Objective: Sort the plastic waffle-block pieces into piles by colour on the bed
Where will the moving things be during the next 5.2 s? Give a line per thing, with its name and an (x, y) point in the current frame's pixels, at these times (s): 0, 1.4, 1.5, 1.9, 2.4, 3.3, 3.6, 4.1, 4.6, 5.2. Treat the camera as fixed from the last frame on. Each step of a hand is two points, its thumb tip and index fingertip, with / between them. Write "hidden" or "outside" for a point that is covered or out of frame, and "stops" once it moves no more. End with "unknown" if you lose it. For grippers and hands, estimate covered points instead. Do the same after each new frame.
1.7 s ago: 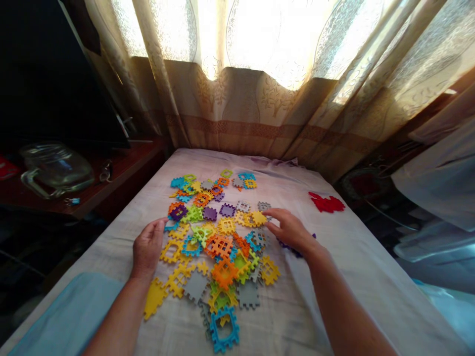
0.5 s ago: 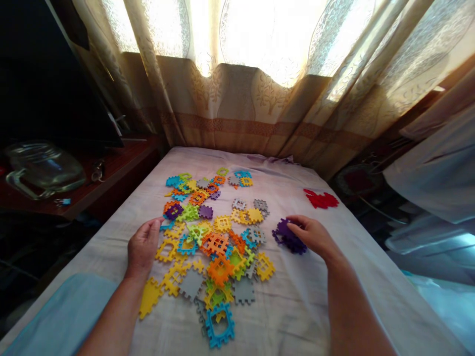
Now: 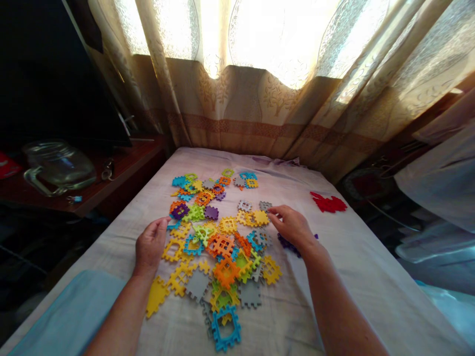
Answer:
purple window piece: (220, 195) (230, 204) (230, 207) (253, 211) (307, 231) hidden hidden hidden hidden hidden
purple triangle piece: hidden (224, 198) (224, 199) (225, 199) (225, 199) (224, 199) (253, 205) (315, 244) hidden hidden
right hand: (270, 214)/(267, 212) (229, 208)/(226, 201) (230, 214)/(229, 202) (251, 217)/(249, 207) (302, 233)/(301, 223) (226, 204)/(226, 202) (255, 211)/(254, 210) (307, 244)/(306, 245) (229, 212)/(224, 213) (208, 199)/(204, 193)

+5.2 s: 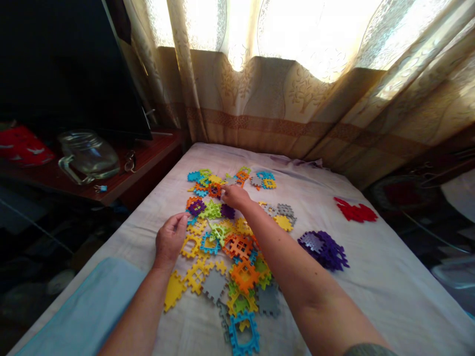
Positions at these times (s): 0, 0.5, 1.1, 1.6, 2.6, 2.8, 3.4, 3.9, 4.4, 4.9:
purple openwork piece: hidden hidden (307, 227) (332, 243) hidden hidden hidden hidden hidden hidden
solid purple square piece: (228, 212) (228, 212) (228, 212) (228, 212) (248, 212) (294, 226) hidden hidden hidden hidden
purple cut-out square piece: (197, 208) (197, 208) (197, 208) (197, 208) (197, 208) (197, 208) (197, 208) (195, 208) (262, 207) hidden
right hand: (224, 197)/(219, 190) (219, 197)/(223, 191) (304, 231)/(308, 227) (328, 246)/(335, 238) (247, 221)/(247, 208) (292, 235)/(289, 222) (294, 229)/(289, 225) (191, 215)/(199, 205) (259, 214)/(260, 201) (300, 244)/(315, 226)

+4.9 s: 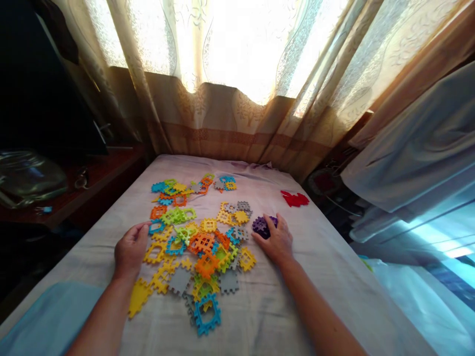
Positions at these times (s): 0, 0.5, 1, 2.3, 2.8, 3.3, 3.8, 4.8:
pile of purple pieces: (265, 226) (264, 206) (268, 189) (271, 194) stops
blue square frame piece: (207, 314) (207, 314) hidden (209, 319) (219, 263) (219, 263) (219, 263) (210, 257)
solid yellow square piece: (139, 296) (139, 296) (139, 296) (139, 296) (129, 303) (157, 290) (180, 279) (180, 279)
left hand: (146, 227)/(148, 225) (147, 227)/(149, 225) (148, 228)/(147, 228) (214, 319)/(212, 270) (186, 263)/(174, 242) (187, 261)/(186, 243) (166, 257)/(163, 245) (207, 275)/(211, 260)
right hand: (256, 233)/(265, 216) (257, 210)/(265, 200) (260, 189)/(268, 184) (243, 246)/(239, 235) (252, 258)/(247, 245) (245, 260)/(238, 249) (249, 260)/(242, 256) (235, 281)/(232, 271)

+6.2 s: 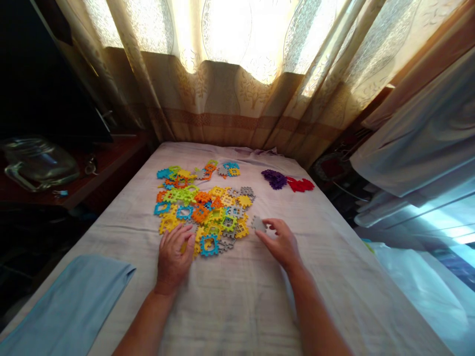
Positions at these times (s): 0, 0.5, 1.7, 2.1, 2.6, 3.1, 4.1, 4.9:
solid grey square piece: (259, 224) (269, 217) (271, 217) hidden hidden hidden hidden hidden
grey lattice square piece: (246, 192) hidden (273, 214) (271, 215) (271, 215) (271, 215) hidden hidden
grey triangle piece: (226, 244) (226, 244) (226, 244) (226, 244) (227, 246) (239, 243) (273, 216) hidden
yellow window piece: hidden (240, 230) (240, 230) (240, 230) hidden hidden (240, 230) (249, 223)
left hand: (192, 238)/(194, 237) (178, 232)/(178, 226) (179, 233)/(180, 227) stops
right hand: (258, 230)/(262, 224) (266, 217)/(264, 216) (271, 214)/(278, 210) (275, 218)/(281, 214) (235, 251)/(227, 244) (248, 251)/(249, 252) (239, 236)/(234, 234) (230, 252)/(230, 248)

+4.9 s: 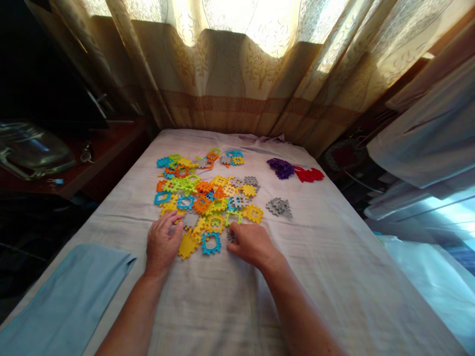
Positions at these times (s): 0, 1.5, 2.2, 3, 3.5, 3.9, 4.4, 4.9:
solid grey square piece: (191, 220) (191, 222) (212, 226) (282, 206) (276, 205) stops
grey triangle piece: hidden hidden hidden hidden hidden hidden (235, 204) (278, 195)
blue square frame piece: (211, 243) (211, 243) (211, 243) (205, 246) (195, 239) stops
solid yellow square piece: (188, 244) (190, 246) (199, 230) hidden hidden hidden hidden hidden
blue cut-out square piece: (232, 206) (232, 206) (232, 206) (232, 206) (236, 211) (226, 239) stops
green square frame piece: (233, 219) (233, 219) (233, 219) (233, 219) (234, 225) (229, 236) hidden hidden
left hand: (180, 223)/(182, 218) (192, 230)/(186, 220) (203, 236)/(203, 223) (203, 237)/(204, 229) (194, 232)/(195, 227) stops
right hand: (232, 243)/(232, 239) (267, 219)/(265, 217) (223, 227)/(222, 230) (259, 206)/(256, 201) (239, 215)/(239, 215) (232, 218)/(228, 219) (236, 211)/(235, 211) (284, 200)/(284, 202)

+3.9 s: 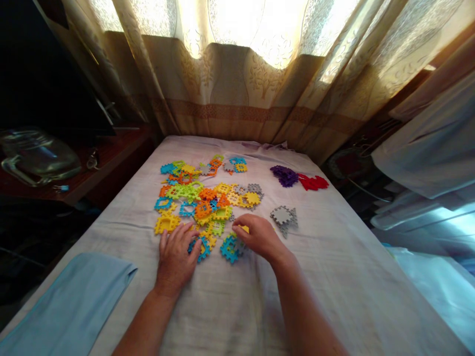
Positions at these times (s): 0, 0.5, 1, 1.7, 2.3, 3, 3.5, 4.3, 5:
grey triangle piece: hidden (239, 212) (283, 203) hidden hidden hidden hidden hidden hidden
grey openwork piece: hidden hidden hidden hidden (250, 203) (257, 206) (280, 205) hidden hidden
small grey piece: hidden hidden hidden hidden hidden (259, 197) (259, 197) (259, 199) (278, 204)
solid yellow square piece: (252, 199) (252, 199) (252, 199) (249, 199) (236, 206) stops
right hand: (236, 227)/(232, 229) (240, 220)/(239, 220) (289, 210)/(289, 211) (250, 205)/(252, 196) (248, 208)/(243, 204) (255, 209)/(263, 205) (280, 205)/(288, 201) (260, 205)/(263, 198) (286, 199)/(290, 195)

